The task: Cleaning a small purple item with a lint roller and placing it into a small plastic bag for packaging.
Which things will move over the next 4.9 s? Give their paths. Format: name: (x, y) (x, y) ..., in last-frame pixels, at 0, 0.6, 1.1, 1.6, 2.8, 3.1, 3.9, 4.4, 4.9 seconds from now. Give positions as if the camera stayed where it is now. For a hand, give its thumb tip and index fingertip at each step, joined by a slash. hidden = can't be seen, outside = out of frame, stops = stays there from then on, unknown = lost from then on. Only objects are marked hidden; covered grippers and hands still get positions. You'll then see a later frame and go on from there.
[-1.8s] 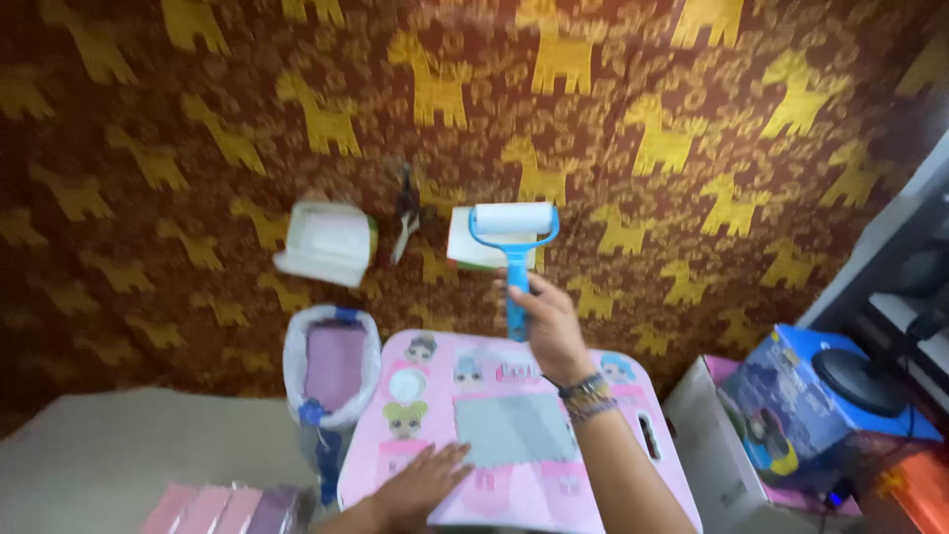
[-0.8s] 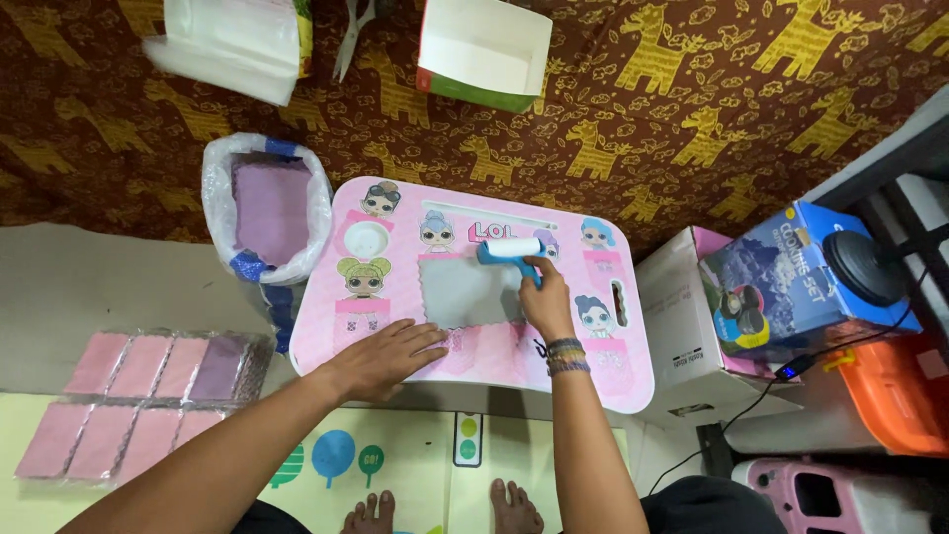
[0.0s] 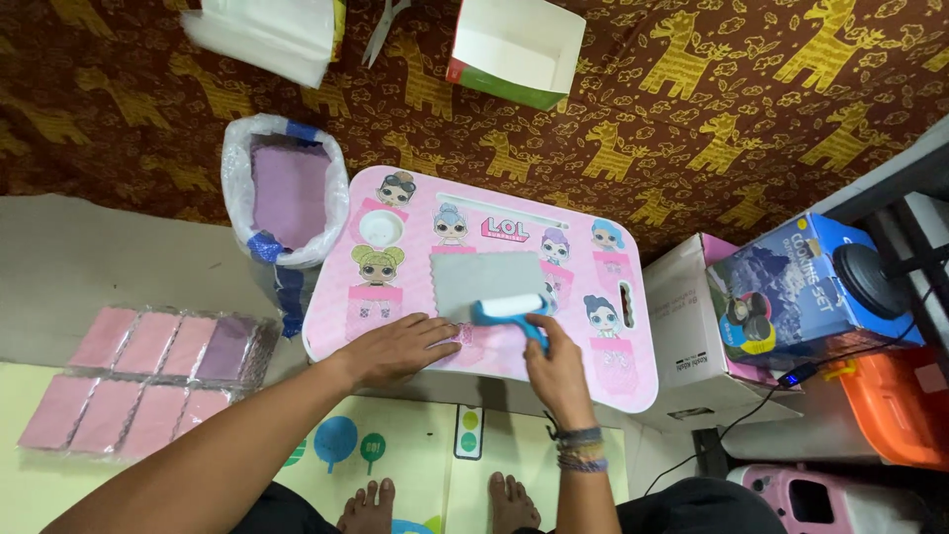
blue and white lint roller: (515, 314) (488, 253) (505, 322) (456, 263) (456, 294) (445, 252) (481, 332) (480, 265) (494, 311)
left hand: (417, 359)/(456, 345) (421, 358)/(453, 348) (436, 359)/(436, 348) (418, 329)/(401, 330) (409, 299)/(398, 310) (405, 296)/(397, 308) (427, 337)/(413, 327) (436, 382)/(440, 338) (437, 377)/(441, 339)
right hand: (533, 342)/(529, 318) (500, 281)/(501, 258) (523, 348)/(522, 325) (469, 288)/(468, 266) (465, 313)/(466, 295) (450, 281)/(452, 256) (497, 357)/(500, 335) (489, 292)/(492, 268) (507, 341)/(509, 315)

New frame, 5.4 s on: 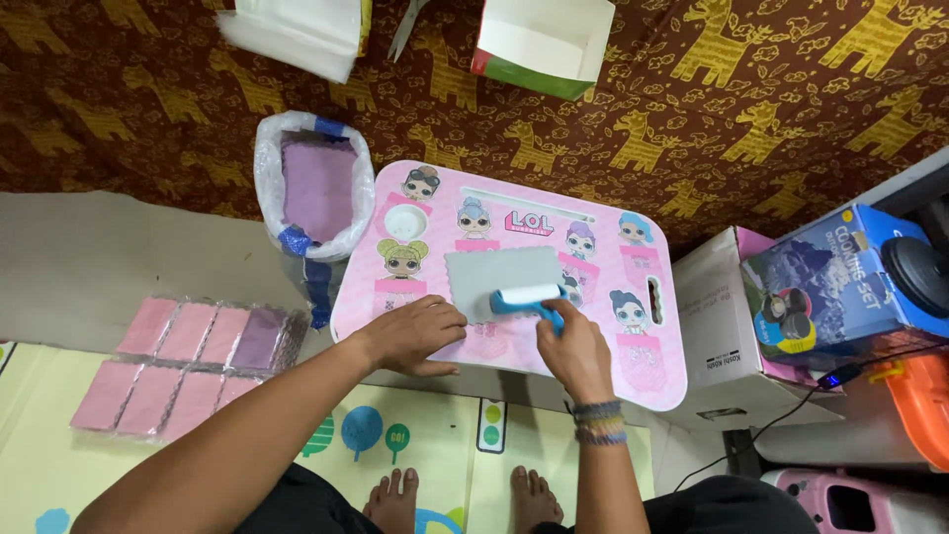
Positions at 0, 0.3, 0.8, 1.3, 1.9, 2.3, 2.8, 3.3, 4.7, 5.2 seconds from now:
blue and white lint roller: (531, 303) (515, 247) (535, 308) (545, 285) (546, 287) (566, 307) (543, 243) (567, 306) (537, 319) (491, 268)
left hand: (453, 374)/(460, 338) (455, 375)/(461, 340) (454, 371)/(462, 336) (453, 371)/(462, 338) (454, 370)/(461, 338) (452, 369)/(459, 337) (452, 370)/(457, 340) (452, 370)/(456, 341) (453, 361)/(436, 347) (452, 364)/(438, 348)
right hand: (544, 320)/(548, 305) (526, 277)/(527, 252) (550, 336)/(551, 313) (560, 308)/(561, 288) (560, 314)/(562, 291) (587, 327)/(585, 308) (555, 271)/(557, 246) (587, 330)/(586, 309) (553, 336)/(556, 319) (500, 294)/(505, 273)

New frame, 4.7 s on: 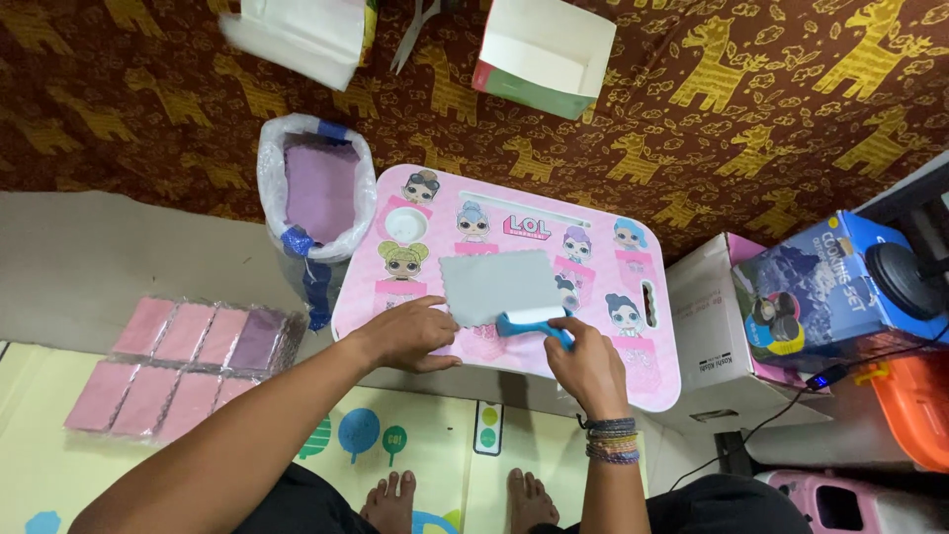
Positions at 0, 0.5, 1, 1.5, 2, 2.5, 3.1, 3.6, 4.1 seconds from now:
blue and white lint roller: (537, 323) (492, 273) (496, 294) (477, 319) (459, 256) (472, 312) (485, 347) (504, 351) (701, 115)
left hand: (454, 364)/(437, 350) (453, 367)/(440, 351) (452, 363)/(434, 350) (422, 292)/(402, 304) (425, 298)/(404, 306) (426, 303)/(400, 308) (435, 309)/(410, 307) (437, 308)/(431, 303) (450, 312)/(446, 309)
right hand: (552, 340)/(555, 323) (501, 298)/(506, 278) (507, 327)/(512, 301) (486, 339)/(492, 320) (469, 284)/(471, 260) (481, 347)/(485, 316) (493, 377)/(499, 349) (527, 349)/(503, 354) (646, 164)/(641, 144)

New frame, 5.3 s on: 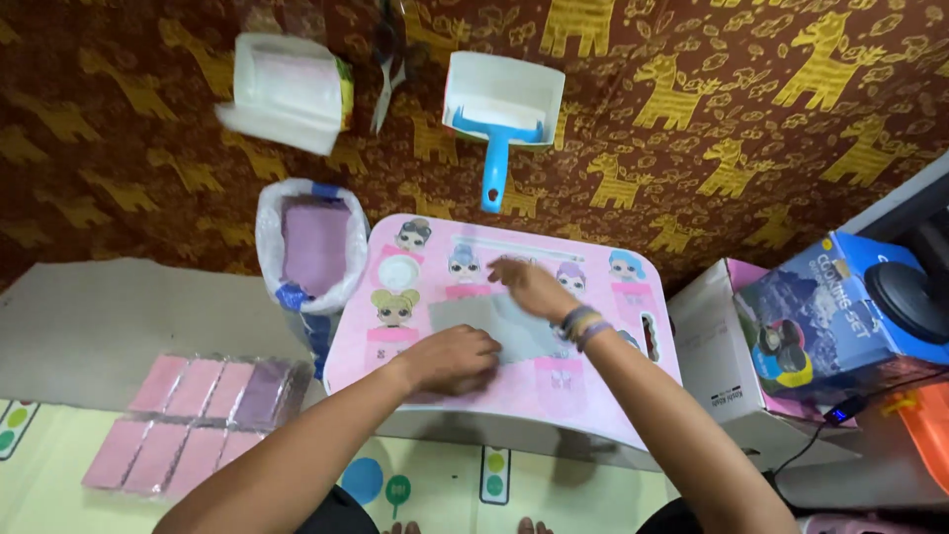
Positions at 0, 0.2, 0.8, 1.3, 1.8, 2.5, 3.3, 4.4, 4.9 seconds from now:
small purple cloth with grey reverse side: (494, 325) (476, 328) (493, 368) (493, 366) (495, 349) (498, 350) (497, 348) (498, 330) (502, 336)
left hand: (485, 385)/(487, 371) (487, 411)/(503, 381) (448, 439)/(468, 387) (445, 404)/(458, 385) (468, 360)/(454, 361) (471, 356)/(458, 357) (469, 358)/(453, 359) (478, 403)/(476, 364) (477, 425)/(486, 376)
right hand: (503, 278)/(490, 269) (512, 323)/(496, 302) (531, 420)/(524, 369) (530, 397)/(532, 389) (526, 356)/(532, 361) (532, 357)/(540, 362) (531, 359)/(539, 351) (495, 343)/(493, 310) (513, 352)/(512, 311)

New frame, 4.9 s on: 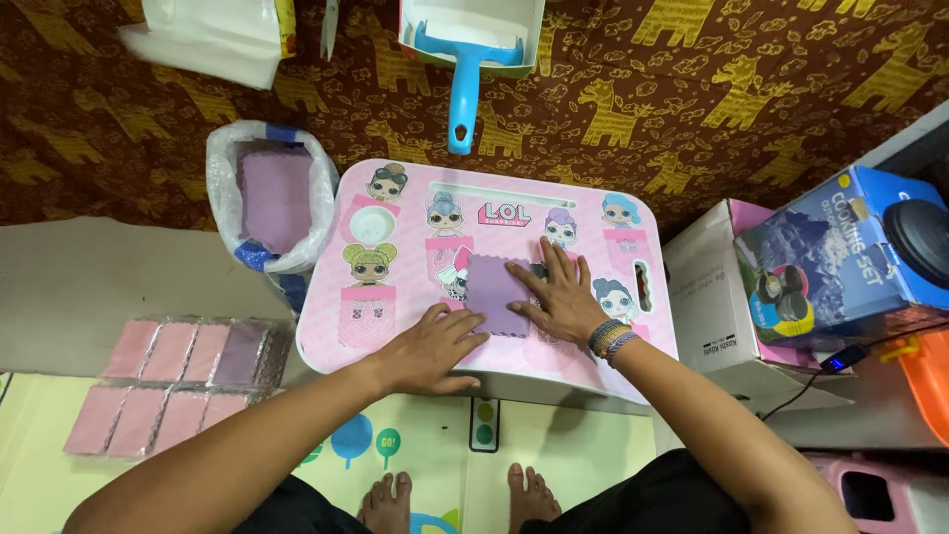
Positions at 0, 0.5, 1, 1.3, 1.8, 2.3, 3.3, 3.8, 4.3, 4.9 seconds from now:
blue and white lint roller: (469, 59) (469, 59) (469, 59) (469, 59) (485, 78) (507, 154) (491, 291) (496, 261) (514, 281) (525, 271)
small purple cloth with grey reverse side: (497, 295) (487, 315) stops
left hand: (474, 385)/(483, 334) (452, 400)/(479, 344) (448, 403)/(486, 347) (449, 396)/(493, 355) (465, 373)/(494, 357) (465, 388)/(486, 352) (466, 420)/(505, 375) (463, 416)/(501, 372) (459, 418)/(495, 371) (454, 406)/(479, 361)
right hand: (511, 307)/(510, 264) (516, 304)/(526, 252) (509, 300)/(528, 246) (533, 160)/(508, 174) (506, 85)/(469, 106) (569, 181)/(553, 183) (536, 284)/(541, 301) (540, 260)/(535, 270) (554, 274)/(556, 290) (565, 270)/(568, 285)

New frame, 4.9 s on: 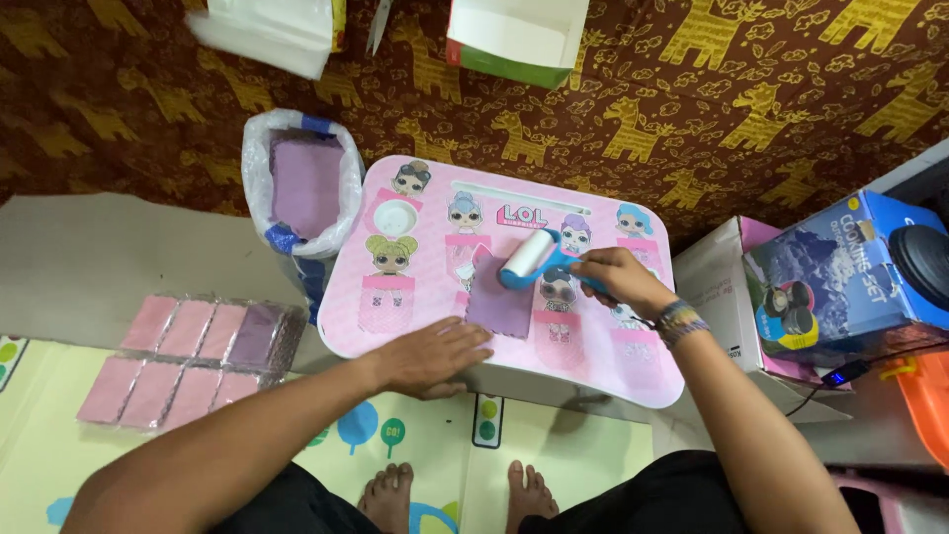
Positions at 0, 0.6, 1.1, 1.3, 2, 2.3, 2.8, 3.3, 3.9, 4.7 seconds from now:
blue and white lint roller: (546, 260) (520, 300) (563, 313) (568, 289) (499, 262) (519, 284) (490, 290) (574, 253) (512, 307) (544, 259)
left hand: (461, 394)/(488, 352) (449, 357)/(469, 330) (456, 361)/(471, 328) (457, 368)/(468, 332) (446, 366)/(454, 339) (435, 353)/(439, 328) (434, 350)/(436, 329) (471, 389)/(484, 351) (480, 403)/(497, 356) (479, 377)/(486, 336)
right hand: (575, 268)/(577, 283) (546, 307)/(538, 300) (597, 317)/(582, 311) (602, 298)/(589, 297) (527, 272)/(520, 270) (550, 287)/(541, 280) (517, 294)/(511, 288) (603, 269)/(597, 256) (534, 329)/(532, 309) (576, 272)/(569, 259)

